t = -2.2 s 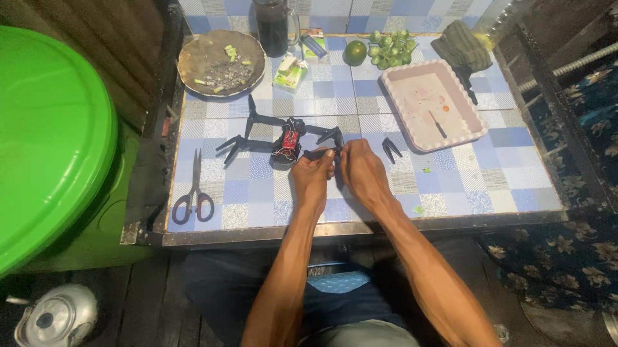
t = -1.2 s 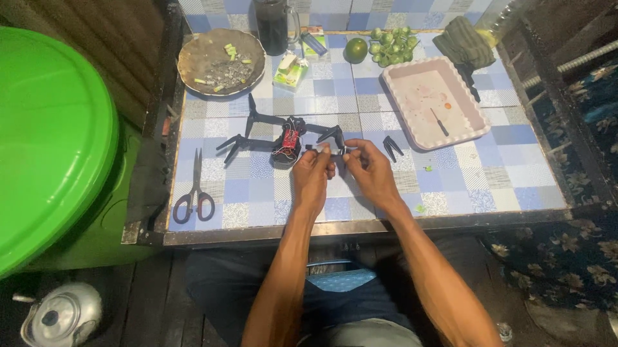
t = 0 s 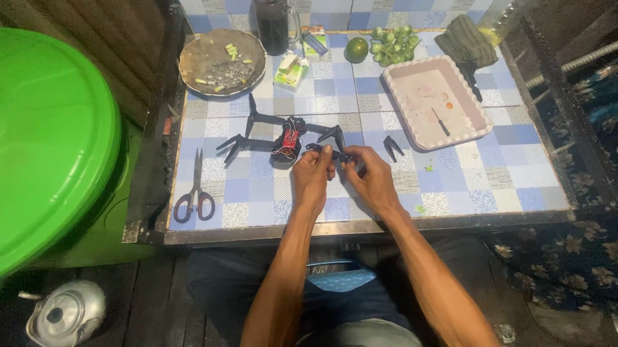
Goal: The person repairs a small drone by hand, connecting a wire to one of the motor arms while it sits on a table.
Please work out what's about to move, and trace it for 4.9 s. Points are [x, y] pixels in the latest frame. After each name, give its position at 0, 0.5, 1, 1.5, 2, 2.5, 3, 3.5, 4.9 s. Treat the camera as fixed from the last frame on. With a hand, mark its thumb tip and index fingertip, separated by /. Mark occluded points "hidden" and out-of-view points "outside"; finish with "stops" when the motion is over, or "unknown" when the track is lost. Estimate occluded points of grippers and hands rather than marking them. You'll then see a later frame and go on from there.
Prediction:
small black screwdriver: [441, 121] [441, 121] [441, 121] [441, 121] [440, 121] [439, 121] [411, 128] [368, 152] [363, 158]
right hand: [345, 165]/[346, 148] [366, 157]/[365, 143] [452, 121]/[458, 118] [384, 140]/[389, 142] [415, 89]/[421, 88] [443, 130]/[449, 128] [409, 135]/[409, 125] [374, 159]/[375, 150] [367, 163]/[370, 157]

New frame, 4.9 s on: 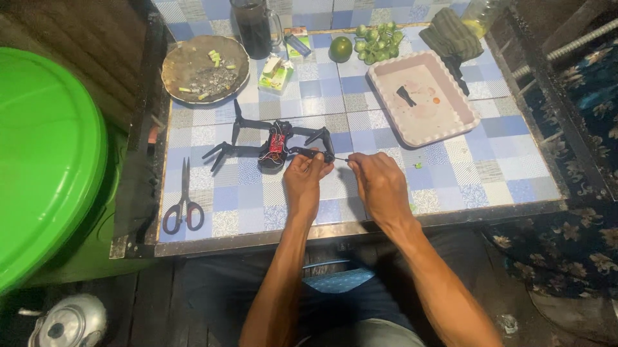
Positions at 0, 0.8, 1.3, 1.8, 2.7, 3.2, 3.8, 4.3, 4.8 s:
small black screwdriver: [347, 160] [339, 155] [344, 143] [347, 144] [339, 148] [338, 150] [333, 147] [329, 144] [329, 142]
right hand: [350, 165]/[353, 158] [344, 155]/[347, 150] [350, 143]/[354, 141] [355, 141]/[361, 139] [340, 147]/[346, 145] [338, 150]/[343, 147] [342, 149]/[338, 142] [338, 146]/[329, 128] [338, 148]/[328, 128]

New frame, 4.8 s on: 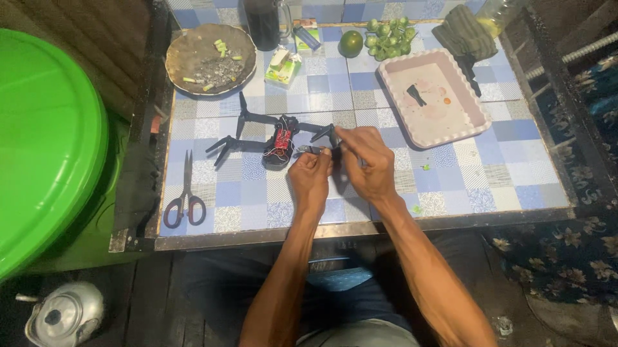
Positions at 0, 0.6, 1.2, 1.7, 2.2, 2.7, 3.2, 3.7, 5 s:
small black screwdriver: [339, 143] [352, 140] [354, 144] [356, 148] [351, 150] [349, 149] [350, 147] [351, 146] [360, 150]
right hand: [347, 148]/[338, 127] [361, 137]/[360, 115] [451, 178]/[459, 167] [369, 143]/[371, 138] [359, 146]/[357, 140] [359, 148]/[353, 139] [353, 148]/[349, 130] [352, 148]/[353, 130] [365, 146]/[372, 135]

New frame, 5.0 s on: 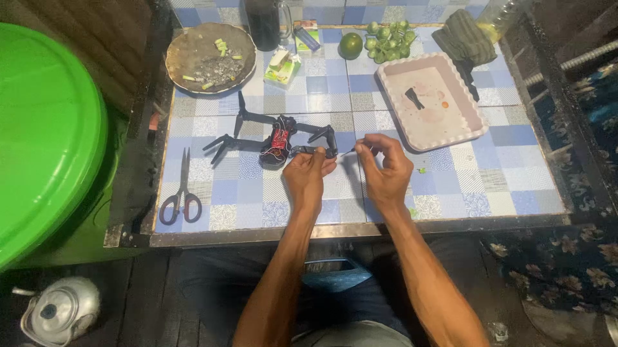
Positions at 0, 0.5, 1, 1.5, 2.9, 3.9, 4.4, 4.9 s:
small black screwdriver: [353, 150] [343, 149] [342, 150] [337, 151] [334, 149] [334, 149] [356, 142] [350, 147]
right hand: [359, 147]/[366, 136] [343, 149]/[347, 143] [342, 150]/[343, 142] [340, 153]/[339, 148] [337, 152]/[335, 134] [336, 150]/[336, 133] [365, 140]/[371, 130] [356, 145]/[360, 137]

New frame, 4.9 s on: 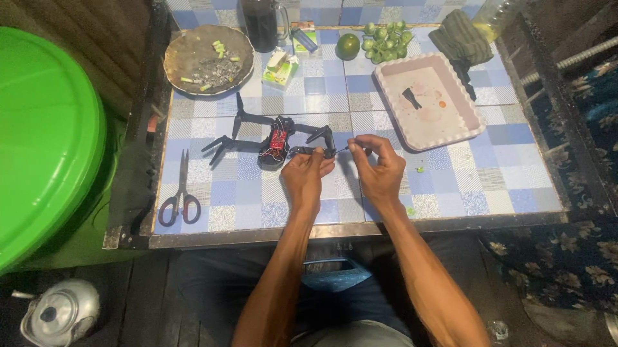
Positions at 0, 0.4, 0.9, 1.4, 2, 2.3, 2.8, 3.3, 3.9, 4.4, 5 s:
small black screwdriver: [349, 147] [348, 147] [343, 147] [351, 145] hidden hidden hidden hidden hidden [335, 141] [331, 144]
right hand: [354, 145]/[358, 137] [352, 147]/[354, 137] [346, 149]/[345, 134] [357, 144]/[356, 124] [338, 157]/[338, 151] [341, 158]/[343, 153] [341, 156]/[343, 148] [328, 154]/[331, 147] [334, 149]/[332, 141] [337, 131]/[339, 128] [328, 138]/[332, 135]

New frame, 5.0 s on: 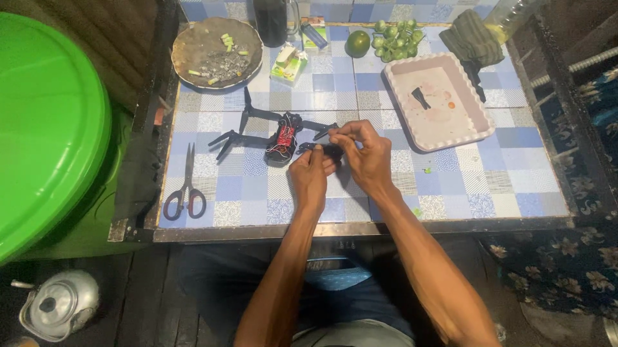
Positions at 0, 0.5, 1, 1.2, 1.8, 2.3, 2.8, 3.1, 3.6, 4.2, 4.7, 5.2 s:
small black screwdriver: [339, 141] [340, 142] [330, 139] [331, 136] [328, 137] [329, 134] [324, 136] [324, 136] [328, 134] [322, 135] [318, 135] [314, 135]
left hand: [318, 145]/[328, 151] [318, 145]/[329, 152] [317, 145]/[328, 155] [317, 145]/[328, 154] [317, 145]/[329, 154] [318, 146]/[327, 157] [318, 146]/[329, 158] [317, 146]/[329, 156] [316, 146]/[327, 157] [318, 146]/[329, 160] [318, 146]/[327, 164] [317, 147]/[323, 167]
right hand: [336, 135]/[340, 132] [334, 138]/[332, 130] [332, 139]/[329, 122] [335, 136]/[330, 117] [332, 136]/[328, 121] [334, 132]/[328, 117] [332, 136]/[328, 122] [332, 137]/[328, 120] [332, 135]/[328, 115] [324, 135]/[323, 122] [318, 137]/[316, 125] [319, 143]/[308, 125]

